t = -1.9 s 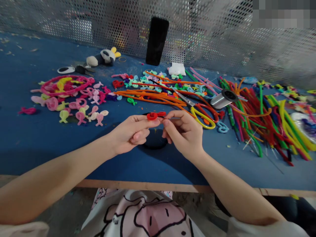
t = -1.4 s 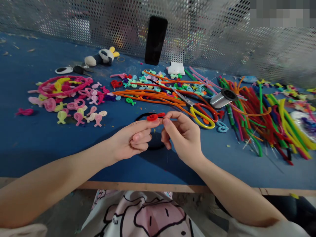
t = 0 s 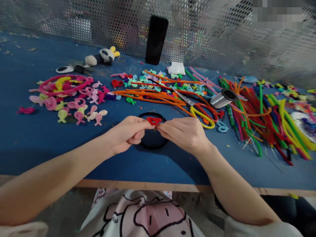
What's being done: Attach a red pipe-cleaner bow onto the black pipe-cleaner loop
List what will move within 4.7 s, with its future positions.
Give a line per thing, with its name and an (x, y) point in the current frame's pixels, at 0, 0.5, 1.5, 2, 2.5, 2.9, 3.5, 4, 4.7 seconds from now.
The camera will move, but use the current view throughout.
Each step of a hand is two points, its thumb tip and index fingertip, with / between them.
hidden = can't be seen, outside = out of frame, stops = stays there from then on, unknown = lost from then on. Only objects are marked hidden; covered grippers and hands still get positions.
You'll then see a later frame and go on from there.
red pipe-cleaner bow: (154, 121) (152, 126) (158, 115) (156, 119) (158, 119) (158, 118) (155, 118) (154, 118) (155, 116)
left hand: (159, 129)/(147, 131) (151, 131)/(142, 131) (159, 126)/(157, 129) (157, 122)/(161, 118) (155, 124)/(158, 118) (154, 120)/(156, 120) (149, 120)/(150, 121) (150, 119)/(151, 120) (151, 122)/(151, 122)
right hand: (160, 131)/(159, 132) (160, 134)/(155, 135) (161, 126)/(161, 126) (163, 121)/(162, 127) (162, 119)/(163, 125) (171, 115)/(162, 118) (161, 117)/(160, 120) (171, 109)/(169, 109) (162, 116)/(164, 124)

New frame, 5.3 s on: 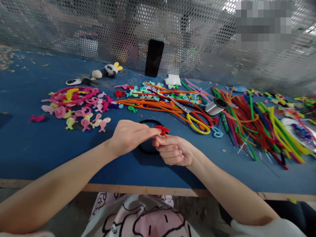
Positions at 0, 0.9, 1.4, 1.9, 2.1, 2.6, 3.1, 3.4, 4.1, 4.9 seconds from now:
red pipe-cleaner bow: (162, 130) (165, 134) (162, 127) (156, 125) (155, 122) (154, 124) stops
black pipe-cleaner loop: (151, 137) (151, 146) (150, 145) (157, 142) stops
left hand: (152, 135)/(161, 133) (161, 146)/(160, 145) (155, 133)/(154, 136) (153, 131)/(154, 132) (154, 129)/(154, 132) (153, 130)/(151, 133) (158, 130)/(155, 133) (158, 130)/(155, 133) (156, 128)/(154, 133) (152, 128)/(154, 134)
right hand: (154, 139)/(158, 145) (165, 141)/(169, 147) (159, 134)/(163, 137) (157, 127)/(163, 131) (158, 127)/(160, 131) (158, 132)/(154, 131) (160, 131)/(154, 131) (158, 134)/(154, 135) (159, 131)/(156, 129) (159, 132)/(156, 131)

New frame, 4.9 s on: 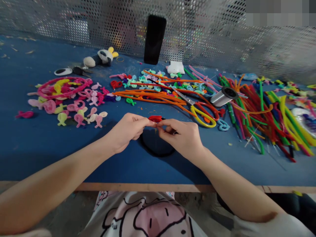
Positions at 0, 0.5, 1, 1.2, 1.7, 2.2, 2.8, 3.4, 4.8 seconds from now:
left hand: (153, 122)/(156, 129) (151, 127)/(150, 132) (150, 129)/(146, 133) (149, 128)/(151, 132) (155, 136)/(154, 136) (159, 125)/(155, 130) (158, 124)/(155, 132) (157, 127)/(157, 132) (151, 129)/(157, 131)
right hand: (161, 127)/(158, 126) (160, 129)/(157, 130) (160, 132)/(156, 132) (160, 129)/(157, 131) (161, 133)/(157, 133) (161, 129)/(162, 127) (165, 131)/(177, 130) (164, 127)/(168, 129) (166, 131)/(167, 131)

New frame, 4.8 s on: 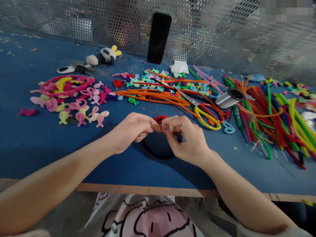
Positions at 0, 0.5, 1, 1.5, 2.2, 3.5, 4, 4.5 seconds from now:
left hand: (153, 131)/(160, 133) (166, 131)/(164, 131) (165, 127)/(161, 130) (168, 133)/(162, 133) (162, 137)/(159, 136) (160, 128)/(160, 133) (159, 127)/(158, 132) (157, 128)/(157, 132)
right hand: (169, 133)/(170, 133) (169, 131)/(180, 130) (171, 127)/(174, 131) (172, 128)/(168, 133) (170, 132)/(168, 137) (166, 133)/(181, 130) (163, 132)/(180, 121) (161, 127)/(180, 122)

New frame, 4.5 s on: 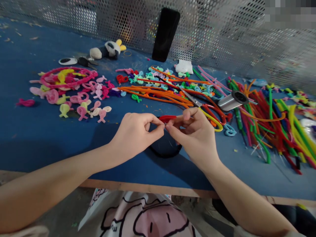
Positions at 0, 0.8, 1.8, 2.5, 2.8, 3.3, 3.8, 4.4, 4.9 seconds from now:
left hand: (161, 126)/(160, 131) (162, 125)/(160, 129) (162, 124)/(165, 123) (162, 125)/(160, 126) (160, 125)/(160, 124) (159, 124)/(158, 124) (158, 125)/(156, 126) (160, 126)/(161, 126) (164, 122)/(162, 125)
right hand: (166, 126)/(185, 121) (168, 122)/(185, 121) (170, 121)/(182, 119) (168, 125)/(180, 120) (166, 126)/(179, 120) (167, 123)/(179, 120) (165, 124)/(178, 120) (167, 125)/(177, 121) (167, 124)/(178, 121)

